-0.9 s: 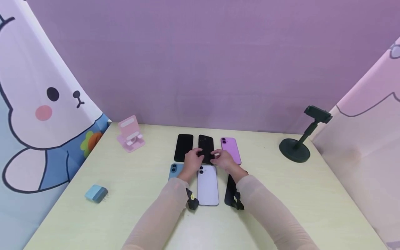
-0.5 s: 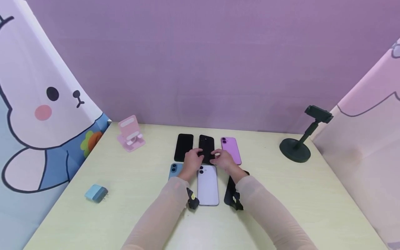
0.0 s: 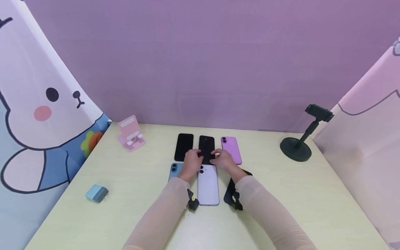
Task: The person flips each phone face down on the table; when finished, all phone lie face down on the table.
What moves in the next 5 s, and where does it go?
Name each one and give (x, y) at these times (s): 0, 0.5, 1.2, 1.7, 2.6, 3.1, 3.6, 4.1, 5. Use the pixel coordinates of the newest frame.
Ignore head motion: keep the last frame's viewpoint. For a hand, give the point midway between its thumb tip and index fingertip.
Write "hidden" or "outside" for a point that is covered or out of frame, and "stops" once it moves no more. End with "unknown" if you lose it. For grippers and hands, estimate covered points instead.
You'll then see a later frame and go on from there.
left hand: (201, 154) (200, 156) (200, 156) (180, 151) (176, 153) (176, 153) (177, 153) (183, 149) (183, 144)
right hand: (210, 158) (210, 158) (210, 157) (192, 153) (186, 152) (186, 152) (186, 151) (187, 145) (186, 143)

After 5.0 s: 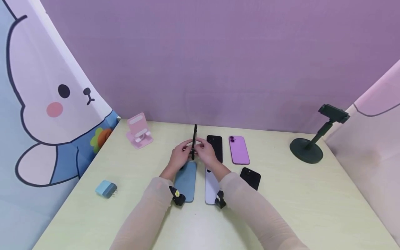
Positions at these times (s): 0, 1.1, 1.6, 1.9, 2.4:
left hand: (191, 142) (185, 143) (181, 148) (180, 150) (180, 151)
right hand: (194, 142) (191, 151) (189, 154) stops

